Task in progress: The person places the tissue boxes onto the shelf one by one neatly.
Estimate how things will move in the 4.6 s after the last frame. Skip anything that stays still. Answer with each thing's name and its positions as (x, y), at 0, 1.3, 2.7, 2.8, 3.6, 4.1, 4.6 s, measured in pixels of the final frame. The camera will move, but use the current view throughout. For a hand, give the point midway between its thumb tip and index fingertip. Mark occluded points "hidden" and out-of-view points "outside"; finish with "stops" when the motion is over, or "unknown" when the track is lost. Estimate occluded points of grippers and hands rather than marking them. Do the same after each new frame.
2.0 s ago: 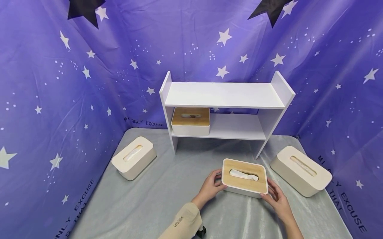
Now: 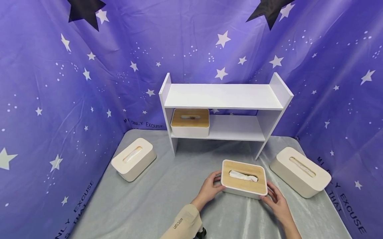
white tissue box with wooden lid: (244, 179) (242, 177) (242, 175) (242, 175) (241, 173) (241, 172) (242, 170)
left hand: (227, 181) (225, 180) (224, 177) (224, 177) (224, 176) (223, 174) (223, 173)
right hand: (267, 189) (266, 188) (266, 184) (267, 184) (267, 183) stops

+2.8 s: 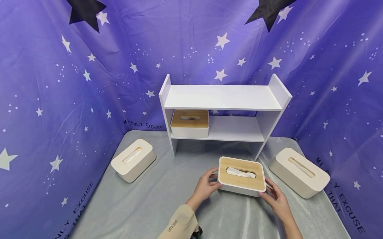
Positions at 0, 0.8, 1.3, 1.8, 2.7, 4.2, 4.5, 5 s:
white tissue box with wooden lid: (241, 175) (241, 174) (241, 173) (241, 170) (242, 167) (242, 160) (242, 159) (242, 157)
left hand: (224, 178) (223, 176) (223, 175) (223, 173) (223, 169) (222, 163) stops
right hand: (266, 185) (266, 183) (267, 182) (267, 181) (268, 177) (269, 171) stops

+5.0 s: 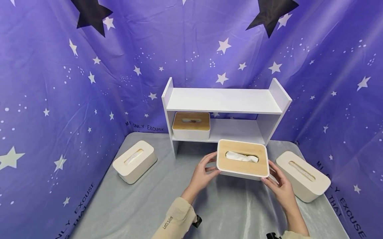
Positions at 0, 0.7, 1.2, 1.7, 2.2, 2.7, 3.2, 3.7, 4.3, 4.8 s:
white tissue box with wooden lid: (242, 159) (242, 156) (241, 154) (241, 152) (240, 151) (240, 151) (239, 149) (239, 147) (238, 146) (238, 144)
left hand: (222, 162) (222, 159) (222, 157) (220, 156) (220, 155) (220, 154) (219, 152) stops
right hand: (269, 171) (269, 168) (269, 165) (267, 163) (266, 162) (266, 161) (266, 159) (265, 156) stops

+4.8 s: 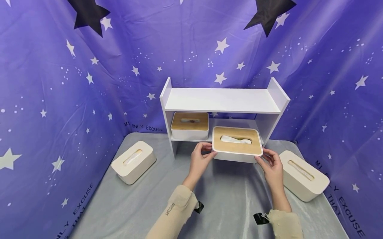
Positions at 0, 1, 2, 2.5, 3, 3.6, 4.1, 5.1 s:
white tissue box with wooden lid: (237, 143) (236, 139) (236, 134) (236, 131) (235, 129) stops
left hand: (217, 149) (218, 148) (219, 148) (221, 147) (221, 144) (222, 142) (222, 145) (223, 153)
right hand: (263, 154) (262, 151) (259, 150) (257, 147) (255, 145) (254, 142) (253, 146) (261, 161)

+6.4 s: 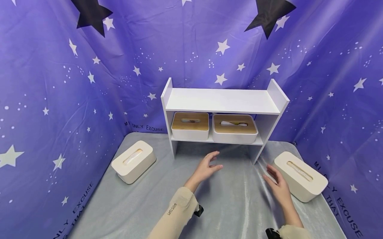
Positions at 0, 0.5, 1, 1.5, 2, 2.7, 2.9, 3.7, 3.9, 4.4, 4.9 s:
left hand: (224, 160) (224, 162) (225, 163) (228, 167) (229, 171) (231, 174) (232, 175) (238, 179) (239, 180) (237, 182) (238, 184)
right hand: (270, 171) (274, 175) (286, 180) (305, 185) (322, 189) (328, 191) (326, 190) (324, 185) (323, 184) (320, 185) (319, 187)

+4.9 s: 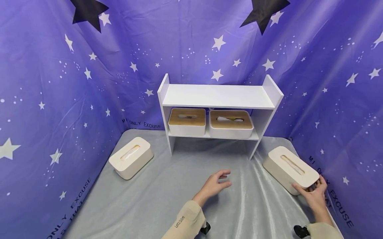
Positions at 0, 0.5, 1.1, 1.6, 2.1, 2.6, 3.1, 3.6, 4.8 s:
cream tissue box: (291, 170) (285, 174) (262, 179) (249, 180) (241, 180) (237, 180) (238, 180) (238, 180) (232, 171)
left hand: (234, 178) (233, 178) (233, 179) (229, 176) (225, 177) (221, 178) (221, 180) (221, 180) (213, 172)
right hand: (313, 180) (307, 183) (285, 186) (271, 184) (262, 183) (259, 182) (261, 185) (262, 188) (257, 179)

